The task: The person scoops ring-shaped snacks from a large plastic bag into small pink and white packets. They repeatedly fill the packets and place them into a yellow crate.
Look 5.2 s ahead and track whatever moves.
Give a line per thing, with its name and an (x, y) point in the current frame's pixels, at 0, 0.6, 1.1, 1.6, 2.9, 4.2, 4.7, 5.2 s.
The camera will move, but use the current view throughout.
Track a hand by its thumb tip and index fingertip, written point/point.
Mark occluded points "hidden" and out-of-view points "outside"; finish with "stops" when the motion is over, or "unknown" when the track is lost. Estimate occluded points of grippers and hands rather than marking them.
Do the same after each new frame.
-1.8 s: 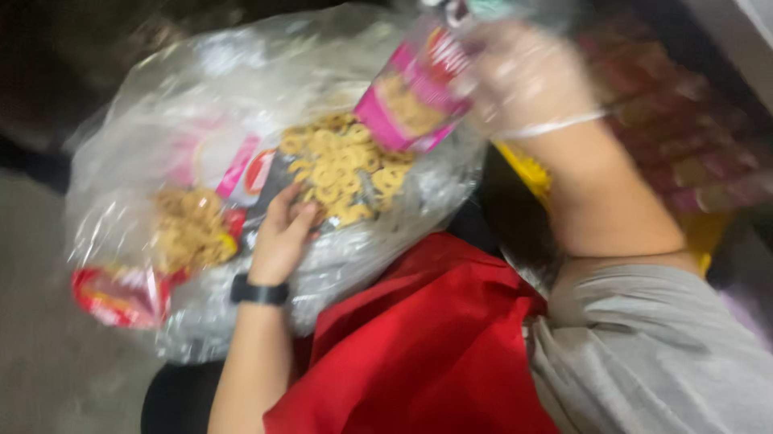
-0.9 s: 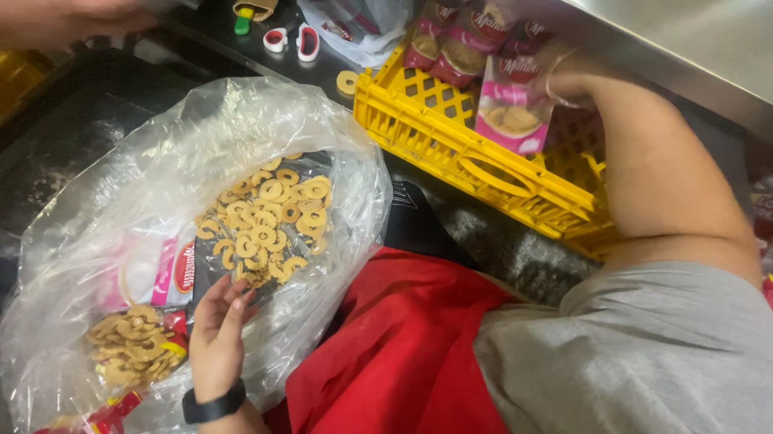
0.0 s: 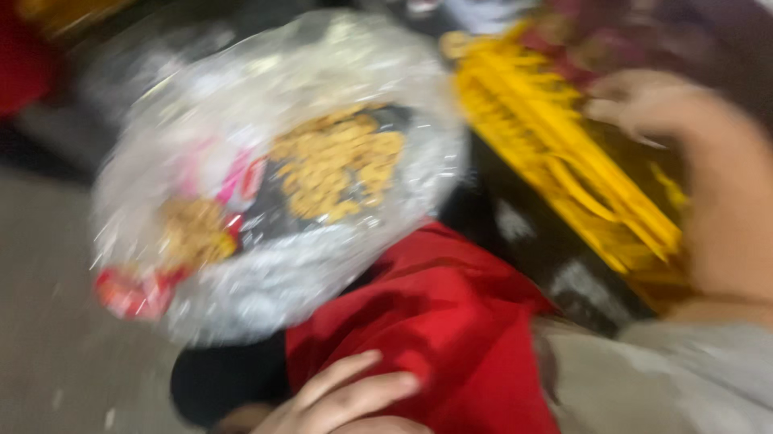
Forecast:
left hand: outside/(418, 431) outside/(488, 415) (494, 406)/(496, 378) (563, 351)/(558, 358) (505, 287)/(561, 210) outside/(633, 343) (531, 400)/(548, 309) (517, 411)/(535, 330)
right hand: (590, 113)/(600, 89) (387, 129)/(385, 119) (367, 141)/(360, 127) (366, 147)/(359, 133) (369, 144)/(361, 128) (364, 137)/(358, 123) stops

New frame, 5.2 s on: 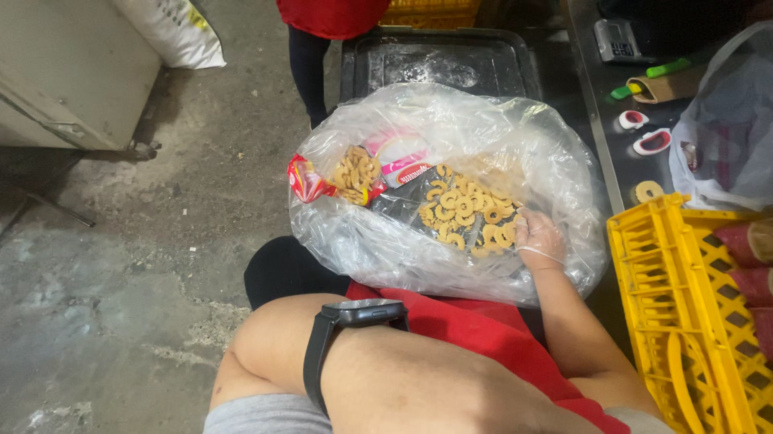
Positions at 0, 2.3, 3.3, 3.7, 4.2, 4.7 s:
left hand: outside (391, 241)/(374, 198) (413, 172)/(406, 176) (415, 166)/(398, 171) (403, 180)/(402, 178) (402, 188)/(401, 185)
right hand: (516, 215)/(517, 203) (552, 177)/(574, 151) (489, 237)/(518, 198) (482, 224)/(508, 201) (488, 218)/(503, 196) (517, 124)/(526, 131)

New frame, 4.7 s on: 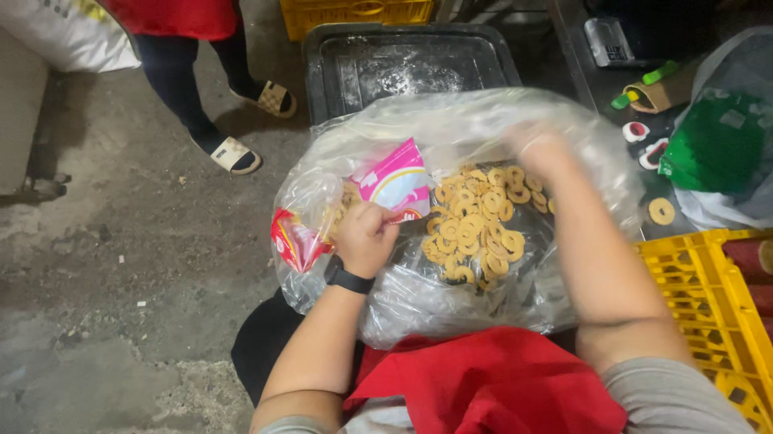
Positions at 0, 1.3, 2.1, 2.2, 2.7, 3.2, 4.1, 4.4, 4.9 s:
pink and white snack packet: (394, 184) (402, 204) (445, 222) (443, 222) (436, 219) (437, 225) (409, 216) (411, 217) (415, 219)
left hand: (393, 219)/(393, 217) (419, 241)/(417, 234) (410, 222)/(399, 225) (408, 222)/(397, 224) (404, 210)/(397, 206) (403, 215)/(405, 218) (397, 250)/(390, 194) (403, 254)/(393, 191) (410, 252)/(396, 190)
right hand: (503, 133)/(509, 137) (428, 272)/(425, 248) (459, 229)/(461, 235) (457, 240)/(455, 235) (458, 226)/(460, 229) (484, 250)/(475, 239) (549, 181)/(553, 185) (495, 193)/(497, 185) (540, 205)/(545, 205)

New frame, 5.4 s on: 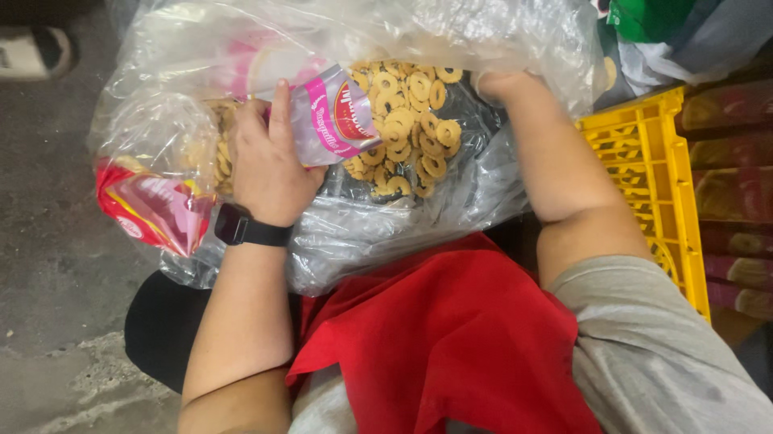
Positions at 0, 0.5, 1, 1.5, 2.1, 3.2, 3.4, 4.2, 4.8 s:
pink and white snack packet: (316, 117) (318, 114) (322, 118) (321, 117) (322, 117) (326, 112) (324, 123) (349, 132) (361, 154)
handful of ring-shaped snacks: hidden hidden (454, 115) (446, 105) (428, 94) (365, 101) (358, 118) (356, 129) (356, 152)
left hand: (318, 164)/(277, 79) (322, 162)/(280, 77) (319, 162)/(282, 80) (322, 162)/(281, 80) (318, 162)/(281, 80) (310, 153)/(294, 77) (313, 156)/(293, 78) (302, 116)/(318, 95) (322, 130)/(353, 120)
right hand: (468, 72)/(471, 65) (473, 91)/(474, 83) (462, 121)/(442, 102) (439, 112)/(431, 67) (441, 111)/(419, 65) (364, 117)/(368, 73) (356, 131)/(357, 101) (375, 135)/(363, 105) (387, 137)/(377, 125)

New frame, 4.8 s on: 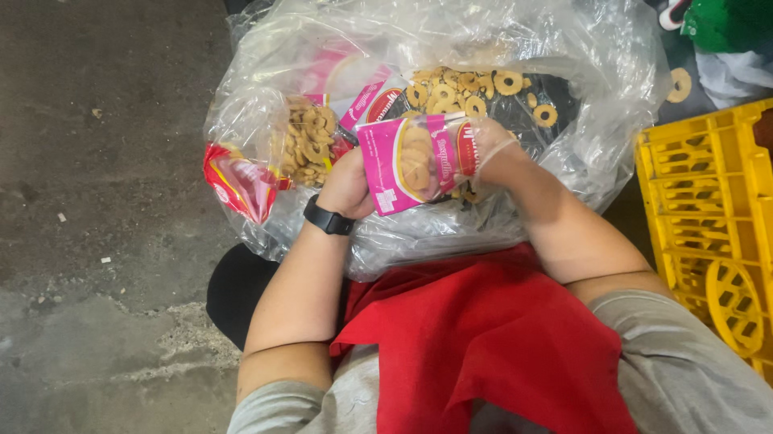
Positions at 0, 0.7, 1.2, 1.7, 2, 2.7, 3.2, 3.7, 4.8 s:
pink and white snack packet: (419, 162) (421, 164) (409, 157) (346, 127) (324, 129) (347, 126) (314, 125) (318, 123) (333, 117)
handful of ring-shaped snacks: (415, 160) (421, 165) (408, 159) (333, 141) (310, 144) (333, 141) (300, 136) (303, 134) (321, 134)
left hand: (386, 137)/(415, 129) (399, 146)/(421, 132) (382, 136)/(410, 124) (290, 118)/(319, 110) (271, 131)/(288, 114) (294, 126)/(313, 109) (262, 123)/(281, 104) (266, 123)/(286, 101) (279, 117)/(297, 96)
right hand: (446, 148)/(438, 136) (447, 153)/(435, 157) (447, 121)/(441, 121) (508, 102)/(503, 90) (482, 162)/(480, 138) (508, 134)/(505, 122) (524, 121)/(523, 102) (504, 123)/(501, 117) (486, 110)/(476, 95)

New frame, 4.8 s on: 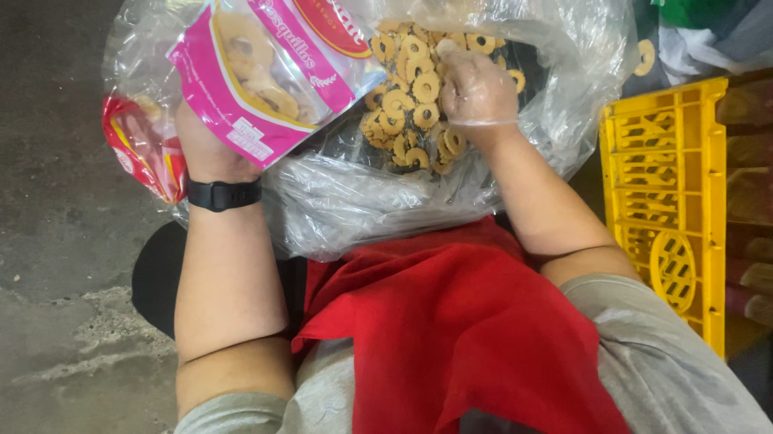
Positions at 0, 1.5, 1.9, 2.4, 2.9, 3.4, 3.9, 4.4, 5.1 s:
pink and white snack packet: (278, 66) (314, 66) (334, 90) (358, 114) (377, 121) (393, 128) (720, 200) (726, 220) hidden
handful of ring-shaped snacks: (263, 87) (295, 79) (315, 97) hidden hidden hidden hidden hidden hidden
handful of ring-shaped snacks: hidden (456, 59) (426, 76) (402, 102) (379, 123) (397, 131) hidden hidden hidden
left hand: (207, 61)/(229, 36) (256, 43)/(280, 25) (281, 64)/(308, 46) (326, 97)/(337, 73) (344, 104)/(354, 77) (348, 110)/(367, 82) (329, 125)/(334, 92) (321, 122)/(323, 90) (329, 123)/(328, 91)
right hand: (451, 70)/(442, 52) (452, 65)/(453, 40) (438, 97)/(414, 62) (399, 122)/(389, 85) (412, 108)/(409, 97) (445, 122)/(446, 97) (718, 220)/(721, 206) (737, 232)/(759, 223) (711, 192)/(718, 180)

